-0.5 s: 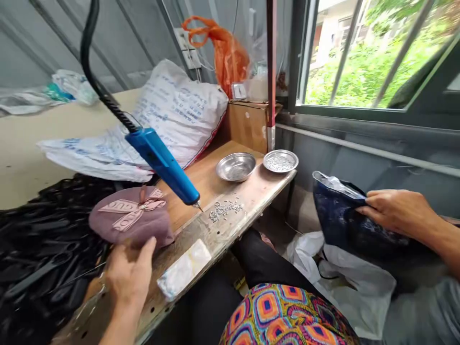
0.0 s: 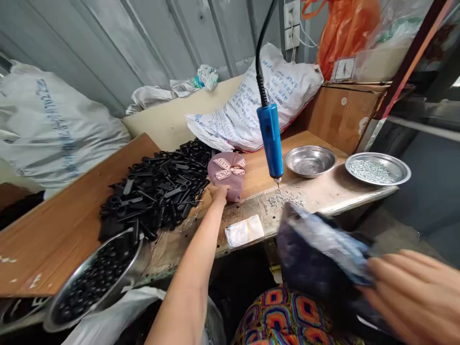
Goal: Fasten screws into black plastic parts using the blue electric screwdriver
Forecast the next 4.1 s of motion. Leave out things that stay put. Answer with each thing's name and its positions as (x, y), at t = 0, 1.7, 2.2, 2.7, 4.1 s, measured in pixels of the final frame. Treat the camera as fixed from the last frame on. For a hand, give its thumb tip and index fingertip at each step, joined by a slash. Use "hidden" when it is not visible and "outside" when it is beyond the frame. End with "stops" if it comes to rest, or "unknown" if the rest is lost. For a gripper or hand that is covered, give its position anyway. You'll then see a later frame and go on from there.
mauve knit hat with bow: (227, 173) hidden hidden (256, 319) outside
dark navy fabric bag: (323, 266) outside (287, 330) outside outside
right hand: (333, 297)/(346, 317) (230, 305)/(224, 287) unknown

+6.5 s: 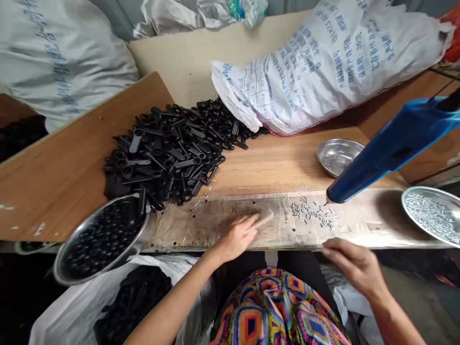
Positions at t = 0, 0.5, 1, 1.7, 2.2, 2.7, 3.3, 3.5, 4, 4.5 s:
clear plastic bag with white paper: (262, 219) (249, 206) (215, 234) (224, 207) (234, 212) (240, 207) (232, 206) (233, 201) (248, 210) (255, 207)
thin rubber band: hidden hidden (226, 224) (237, 198) (242, 185) stops
left hand: (234, 237)/(240, 222) (226, 224)/(230, 215) (186, 241)/(196, 218) (202, 231)/(202, 210) (195, 223)/(204, 212) (210, 205)/(220, 206) (201, 198)/(201, 192) (196, 199)/(197, 193) (207, 193)/(206, 195) (238, 220)/(229, 227)
right hand: (304, 250)/(303, 249) (231, 225)/(223, 215) (223, 244)/(214, 231) (232, 208)/(227, 205) (229, 217)/(228, 217) (236, 211)/(233, 207) (226, 208)/(224, 203) (226, 202)/(225, 191) (234, 209)/(230, 201) (223, 242)/(224, 243)

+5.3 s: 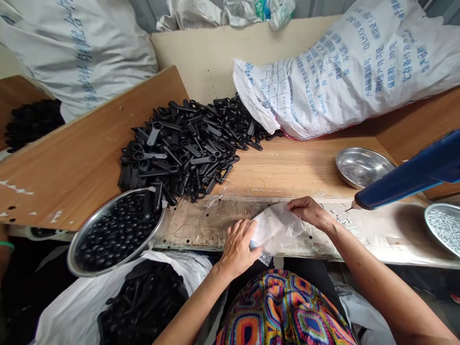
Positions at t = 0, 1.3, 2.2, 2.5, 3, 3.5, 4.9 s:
clear plastic bag with white paper: (275, 228) (254, 230) (256, 201) (258, 196) stops
small yellow spiral notebook: hidden hidden (324, 186) (259, 230) (247, 240) (240, 234) (244, 238)
left hand: (239, 248)/(237, 224) (213, 233)/(219, 227) (227, 223)/(234, 211) (228, 225)/(224, 199) (210, 227)/(230, 219) (209, 223)/(223, 213) (215, 224)/(222, 217)
right hand: (273, 214)/(267, 218) (252, 219)/(249, 227) (307, 204)/(305, 202) (255, 256)/(246, 248) (251, 248)/(245, 250) (241, 240)/(242, 241) (248, 220)/(235, 218)

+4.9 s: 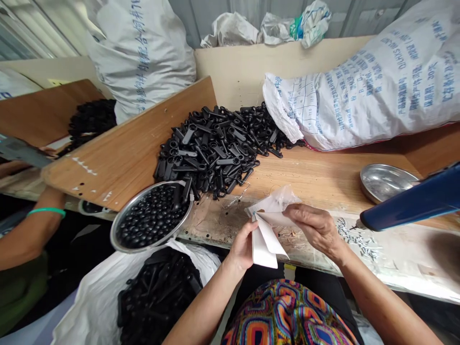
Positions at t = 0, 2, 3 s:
small yellow spiral notebook: (266, 241) (252, 226) (225, 221)
left hand: (238, 224)/(243, 219) (237, 201)/(235, 204) (240, 209)/(237, 203)
right hand: (274, 224)/(261, 220) (278, 245)/(265, 231) (264, 189)/(260, 185)

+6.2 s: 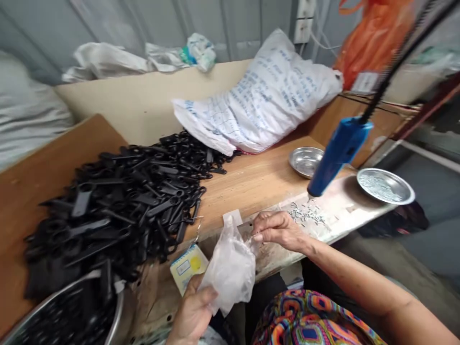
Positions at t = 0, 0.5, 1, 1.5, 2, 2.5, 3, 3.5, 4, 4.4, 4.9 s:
clear plastic bag with white paper: (230, 268) (368, 308) (322, 317) (330, 340) (346, 339) (363, 337) (359, 337) (372, 344) outside outside (327, 336)
left hand: (201, 286)/(202, 272) (282, 268)/(290, 277) (303, 287)/(299, 289) (327, 311)/(311, 329) unknown
right hand: (238, 240)/(237, 239) (437, 278)/(442, 275) (335, 311)/(335, 311) outside (376, 342)/(372, 342) (395, 325)/(394, 323) (339, 318)/(341, 326) outside/(315, 272) (340, 337)/(327, 333) outside outside

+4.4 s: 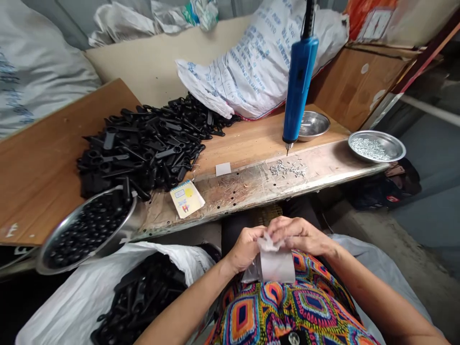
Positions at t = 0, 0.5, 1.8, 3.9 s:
clear plastic bag with white paper: (273, 261) (266, 241) (276, 231) hidden
left hand: (251, 249)/(256, 245) (253, 245)/(256, 235) (262, 220)/(258, 208) outside
right hand: (262, 250)/(250, 247) (264, 259)/(251, 250) (284, 240)/(273, 235) (308, 165)/(307, 166)

